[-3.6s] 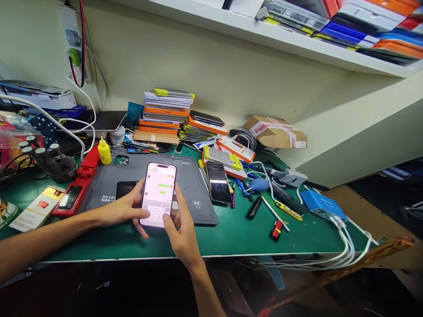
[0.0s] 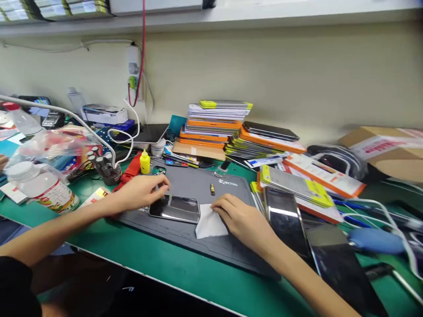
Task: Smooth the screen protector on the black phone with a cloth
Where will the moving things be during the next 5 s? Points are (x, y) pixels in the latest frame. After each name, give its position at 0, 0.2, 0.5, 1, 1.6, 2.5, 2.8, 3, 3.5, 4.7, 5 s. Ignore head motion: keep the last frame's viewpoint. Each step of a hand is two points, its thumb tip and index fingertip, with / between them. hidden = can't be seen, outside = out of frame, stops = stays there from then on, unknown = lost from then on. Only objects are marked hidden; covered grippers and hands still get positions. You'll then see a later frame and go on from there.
white cleaning cloth: (210, 223) (218, 191) (204, 185) (206, 187) (198, 188) (185, 200) (194, 197) (192, 197) (192, 196) (204, 213) (201, 212)
left hand: (169, 189)/(168, 192) (164, 180)/(162, 180) (167, 179)/(165, 178) (167, 180)/(158, 189) (170, 182)/(160, 190) (166, 176)/(156, 183) stops
right hand: (217, 202)/(213, 207) (213, 187)/(206, 187) (206, 200)/(194, 194) (208, 195)/(201, 194) (214, 203)/(202, 197) (211, 212)/(194, 206) (209, 209)/(193, 203) (207, 210)/(191, 202) (210, 210)/(192, 202) (219, 224)/(197, 219) (220, 229)/(196, 218)

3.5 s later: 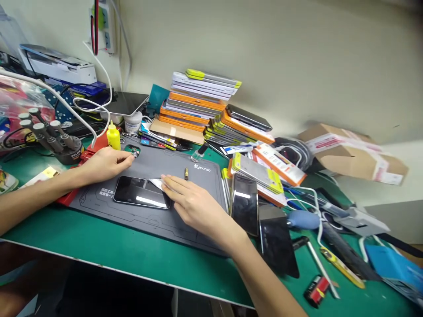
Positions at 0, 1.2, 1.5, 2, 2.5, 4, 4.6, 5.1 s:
white cleaning cloth: (159, 184) (169, 203) (168, 202) (142, 202) (149, 201) (163, 198) (161, 183) (152, 191)
left hand: (134, 160)/(120, 168) (134, 159)/(118, 168) (133, 161)/(118, 169) (135, 161)/(122, 172) (138, 171)/(138, 161) (134, 160)/(121, 173) (135, 160)/(121, 172) (131, 149)/(115, 166)
right hand: (177, 197)/(160, 189) (184, 211)/(163, 206) (184, 215)/(162, 205) (158, 212)/(137, 205) (164, 214)/(142, 205) (165, 207)/(158, 199) (162, 197)/(157, 186) (148, 217)/(148, 194)

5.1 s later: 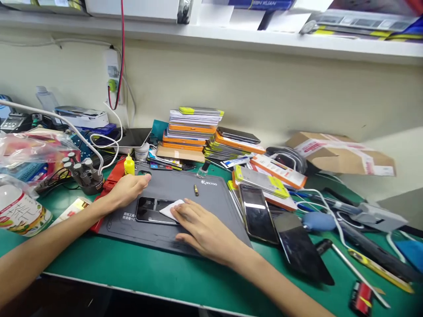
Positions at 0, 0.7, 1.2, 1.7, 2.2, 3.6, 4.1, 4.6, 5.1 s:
white cleaning cloth: (172, 210) (179, 220) (183, 206) (195, 211) (207, 204) stops
left hand: (151, 173)/(137, 189) (152, 172)/(141, 191) (150, 173)/(138, 193) (160, 196)/(160, 193) (164, 211)/(168, 207) (165, 216)/(167, 208) stops
right hand: (173, 235)/(169, 213) (186, 236)/(178, 220) (188, 222)/(184, 204) (206, 210)/(197, 208) (207, 204)/(201, 197) (203, 236)/(191, 224) (201, 236)/(192, 223) (200, 230)/(193, 215) (196, 225)/(193, 215)

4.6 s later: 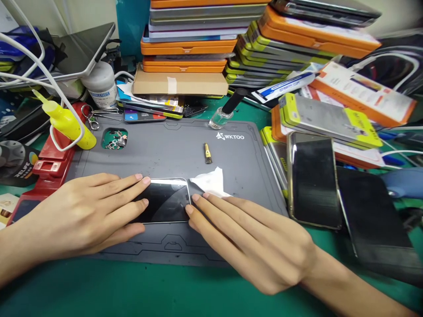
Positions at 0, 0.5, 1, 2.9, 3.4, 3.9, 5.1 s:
white cleaning cloth: (211, 183) (211, 183) (211, 183) (197, 188) (187, 196) (188, 198) (180, 193)
right hand: (202, 232)/(191, 212) (197, 225)/(192, 211) (200, 228)/(192, 212) (212, 194)/(198, 194) (199, 212)/(183, 201) (198, 213)/(182, 198) (192, 210)/(173, 194)

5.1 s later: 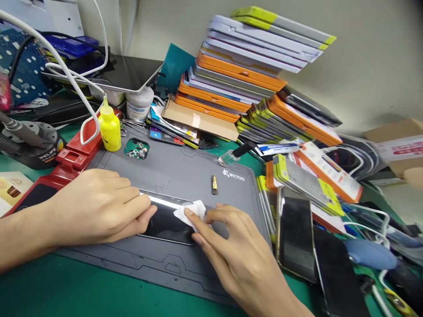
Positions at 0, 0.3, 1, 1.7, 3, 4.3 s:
white cleaning cloth: (192, 214) (196, 217) (197, 244) (196, 250) (124, 247) (234, 209)
left hand: (153, 206)/(128, 214) (152, 203)/(127, 213) (151, 202)/(126, 212) (150, 201)/(128, 208) (143, 178)/(126, 193) (150, 227)/(154, 218)
right hand: (201, 233)/(187, 213) (206, 230)/(191, 209) (215, 252)/(191, 237) (209, 253)/(186, 240) (138, 251)/(123, 234) (207, 236)/(203, 229)

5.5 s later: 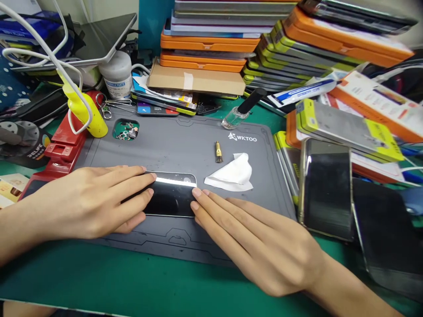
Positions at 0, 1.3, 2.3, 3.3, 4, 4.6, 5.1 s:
left hand: (144, 212)/(153, 201) (145, 210)/(155, 200) (150, 215)/(150, 193) (149, 211)/(168, 168) (151, 208)/(169, 172) (150, 213)/(166, 172) (112, 214)/(136, 163)
right hand: (212, 231)/(195, 214) (218, 235)/(198, 211) (220, 234)/(196, 212) (218, 235)/(196, 216) (198, 225)/(197, 182) (195, 213)/(195, 161) (195, 211)/(191, 168)

